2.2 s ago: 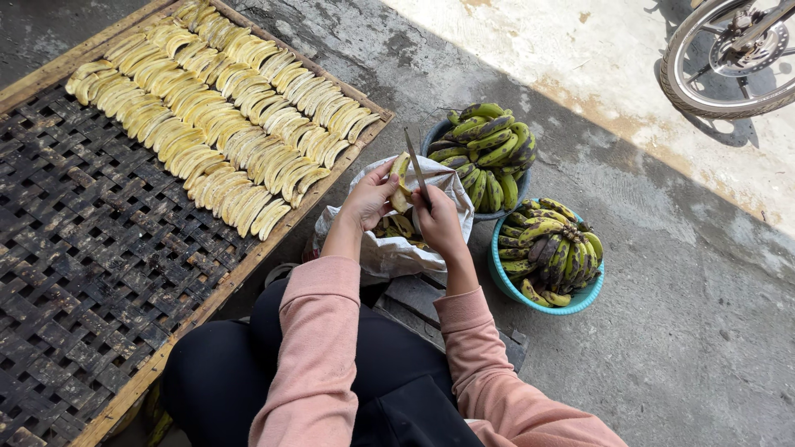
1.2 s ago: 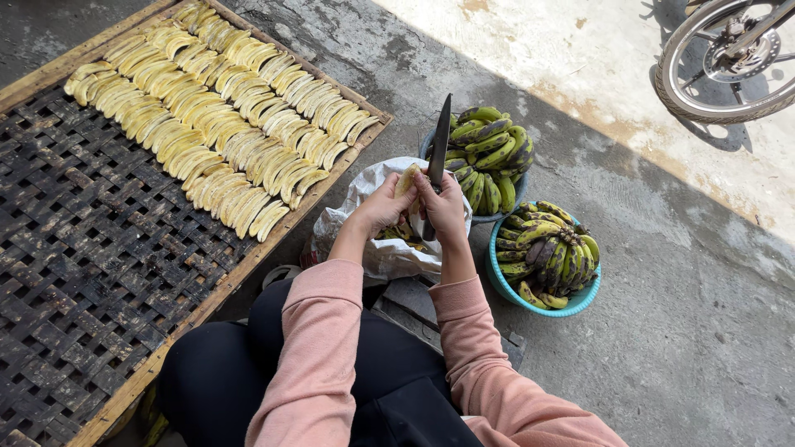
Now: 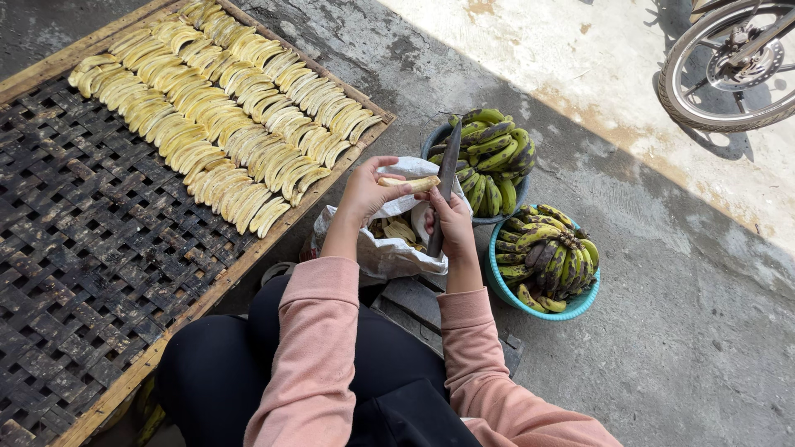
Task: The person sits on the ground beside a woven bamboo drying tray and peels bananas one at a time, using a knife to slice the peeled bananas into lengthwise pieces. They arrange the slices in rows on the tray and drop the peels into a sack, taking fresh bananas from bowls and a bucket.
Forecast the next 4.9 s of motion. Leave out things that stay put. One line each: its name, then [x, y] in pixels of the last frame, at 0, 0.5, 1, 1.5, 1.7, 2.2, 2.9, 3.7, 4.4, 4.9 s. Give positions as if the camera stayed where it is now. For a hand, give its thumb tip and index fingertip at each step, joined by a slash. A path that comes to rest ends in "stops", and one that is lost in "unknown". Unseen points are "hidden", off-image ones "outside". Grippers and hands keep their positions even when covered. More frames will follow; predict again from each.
kitchen knife with dark handle: [445, 186] [375, 217] [366, 206] [366, 195] [364, 187] [357, 160] [324, 174] [433, 181] [418, 178] [423, 177]
small banana: [407, 184] [353, 172] [356, 171] [361, 174] [363, 175] [365, 180] [126, 152] [123, 89] [82, 94] [61, 109]
left hand: [407, 187]/[396, 161] [326, 144]/[343, 139] [327, 140]/[346, 138] [340, 145]/[356, 146] [349, 148]/[360, 149] [350, 153]/[361, 145] [129, 139]/[133, 134] [125, 90]/[131, 88] [115, 107]/[91, 100] [46, 92]/[61, 99]
right hand: [434, 190]/[426, 193] [384, 216]/[379, 184] [378, 217]/[372, 185] [381, 206]/[375, 177] [380, 202]/[375, 173] [366, 192]/[367, 155] [325, 156]/[330, 128] [430, 195]/[430, 180] [413, 192]/[415, 172] [421, 189]/[418, 173]

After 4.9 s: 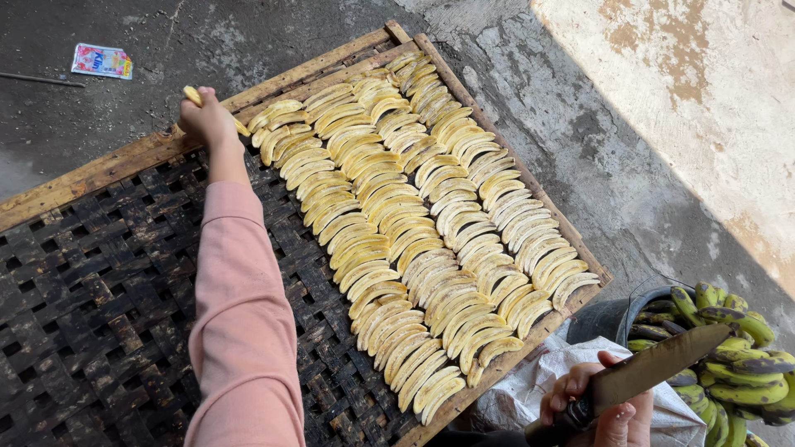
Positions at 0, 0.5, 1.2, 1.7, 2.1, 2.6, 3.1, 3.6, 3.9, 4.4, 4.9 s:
kitchen knife with dark handle: [631, 379] [620, 379] [603, 368] [537, 328] [706, 422] [715, 432] outside [687, 401] [668, 411] [609, 401] [591, 386]
small banana: [214, 109] [218, 134] [221, 134] [227, 144] stops
small banana: hidden hidden hidden hidden hidden hidden hidden hidden hidden [583, 366] [583, 350]
left hand: [203, 87]/[215, 95] [193, 130]/[188, 140] [207, 131]/[207, 124] [360, 150]/[317, 108] [606, 338]/[592, 295] [544, 336]/[538, 316] [580, 376]/[576, 346] [481, 370]/[488, 364] [481, 431]/[481, 405] [581, 395]/[579, 365] [570, 364]/[573, 339]
right hand: [634, 406]/[616, 357] [620, 404]/[607, 353] [603, 395]/[584, 349] [536, 346]/[529, 307] [677, 425]/[669, 409] [691, 443]/[699, 426] outside [679, 415]/[700, 394] [679, 430]/[677, 416] [591, 405]/[581, 395] [593, 409]/[627, 376]

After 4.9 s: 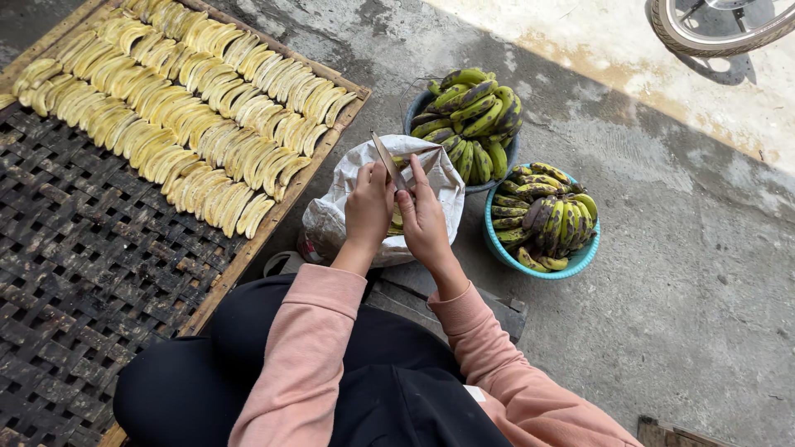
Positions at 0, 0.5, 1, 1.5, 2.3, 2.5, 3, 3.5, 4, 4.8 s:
kitchen knife with dark handle: [396, 178] [398, 170] [416, 180] [398, 195] [434, 151] [424, 176] [407, 133] [441, 156] [395, 159] [413, 164]
small banana: [395, 163] [386, 167] [376, 158] [337, 156] [380, 181] [375, 182] [380, 158] [336, 152] [367, 157] [386, 174]
left hand: [393, 179]/[383, 158] [382, 176]/[387, 156] [383, 165]/[373, 145] [338, 148]/[341, 148] [374, 170]/[395, 172] [371, 167]/[390, 166] [390, 170]/[382, 149] [331, 152]/[329, 135] [369, 162]/[363, 153] [373, 164]/[386, 162]
right hand: [403, 192]/[417, 159] [400, 185]/[409, 160] [426, 165]/[401, 175] [400, 194]/[403, 164] [439, 151]/[429, 132] [428, 170]/[422, 159] [390, 153]/[394, 139] [428, 154]/[422, 160] [388, 174]/[392, 158] [392, 174]/[396, 159]

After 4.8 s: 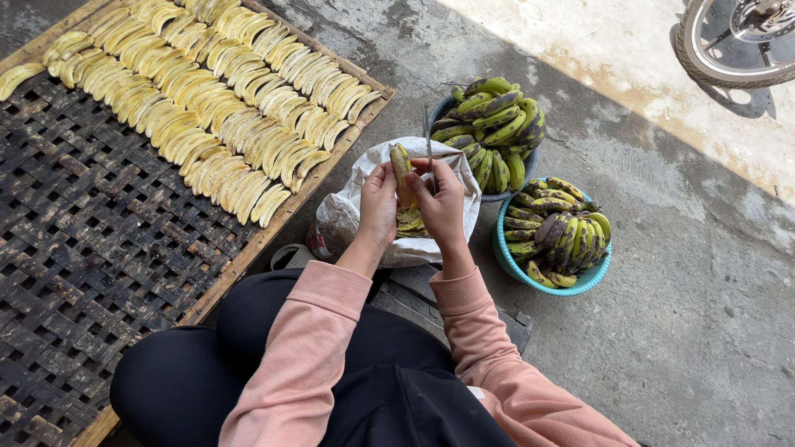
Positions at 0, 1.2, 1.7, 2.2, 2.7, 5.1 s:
kitchen knife with dark handle: [431, 168] [461, 164] [356, 212] [362, 204] [368, 194] [536, 207]
small banana: [402, 175] [367, 186] [343, 176] [346, 174] [356, 178] hidden
left hand: [389, 164]/[402, 164] [358, 146]/[374, 156] [312, 150]/[338, 141] [319, 147]/[340, 140] [341, 150]/[351, 146] [123, 213]/[109, 205]
right hand: [409, 175]/[414, 161] [445, 172]/[447, 166] [373, 227]/[365, 190] [377, 220]/[367, 186] [380, 206]/[372, 174] [551, 229]/[541, 205]

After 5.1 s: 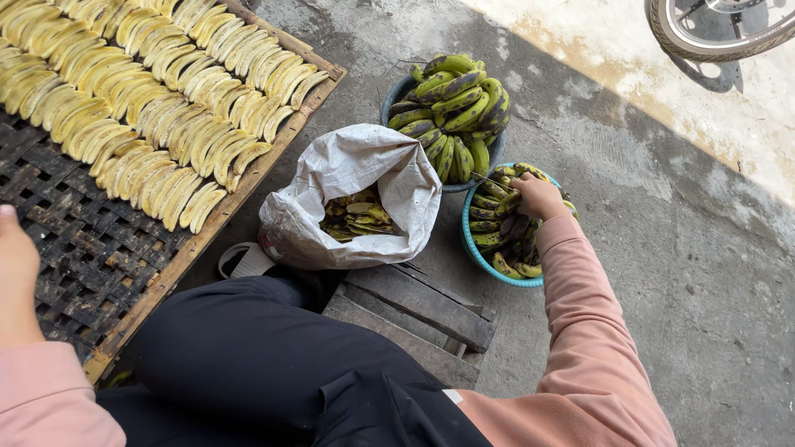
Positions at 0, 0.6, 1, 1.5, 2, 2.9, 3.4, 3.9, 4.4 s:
kitchen knife with dark handle: [507, 190] [508, 196] [518, 195] [481, 232] [452, 263] [370, 173] [400, 182] [400, 168] [404, 149]
small banana: hidden hidden hidden [450, 219] [337, 143] [334, 169] [365, 171] [321, 153] [320, 144]
small dark-spotted banana: hidden hidden hidden [428, 262] [404, 266] [391, 287] stops
left hand: [40, 215]/[21, 207] [79, 204]/[63, 194] [172, 151]/[159, 131] [446, 219]/[452, 216] [355, 152]/[349, 144] [353, 176]/[359, 157] [365, 182]/[365, 154] [321, 148]/[316, 125] [307, 142]/[311, 127]
right hand: [522, 212]/[512, 188] [530, 218]/[506, 197] [530, 211]/[526, 192] [453, 246]/[460, 227] [429, 267]/[432, 259] [380, 191]/[385, 152] [415, 167]/[384, 171] [382, 164]/[389, 148] [386, 147]/[384, 152]

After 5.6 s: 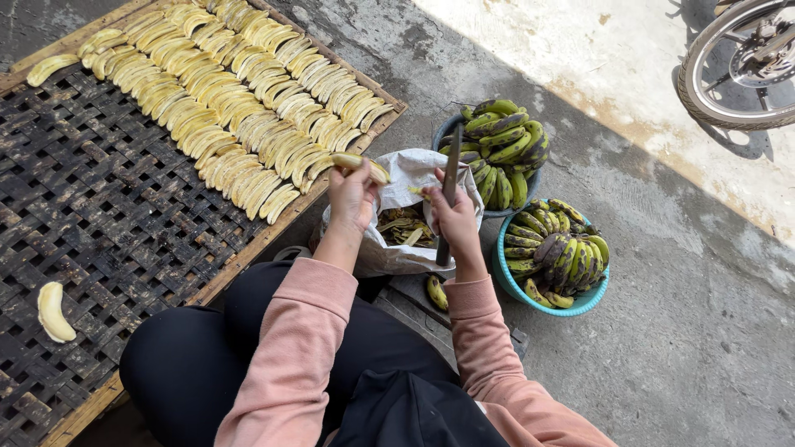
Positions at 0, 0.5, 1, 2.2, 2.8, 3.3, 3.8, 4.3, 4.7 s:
kitchen knife with dark handle: [448, 192] [437, 185] [497, 172] [430, 192] [421, 188] [468, 208] [421, 225] [376, 215] [380, 223]
small banana: [360, 166] [400, 169] [403, 158] [362, 160] [376, 164] [358, 176] [367, 182] [361, 186] [374, 190]
left hand: [364, 161]/[359, 156] [403, 179]/[400, 155] [392, 172]/[396, 156] [341, 143]/[339, 134] [356, 147]/[355, 136] [336, 155]/[339, 155] [344, 155]/[359, 148] [335, 161]/[350, 157] [359, 166]/[368, 161]
right hand: [431, 193]/[435, 174] [409, 200]/[419, 178] [469, 173]/[467, 169] [401, 197]/[403, 186] [393, 189]/[395, 183] [462, 224]/[461, 211] [433, 220]/[422, 197] [388, 230]/[382, 198] [388, 217]/[383, 188]

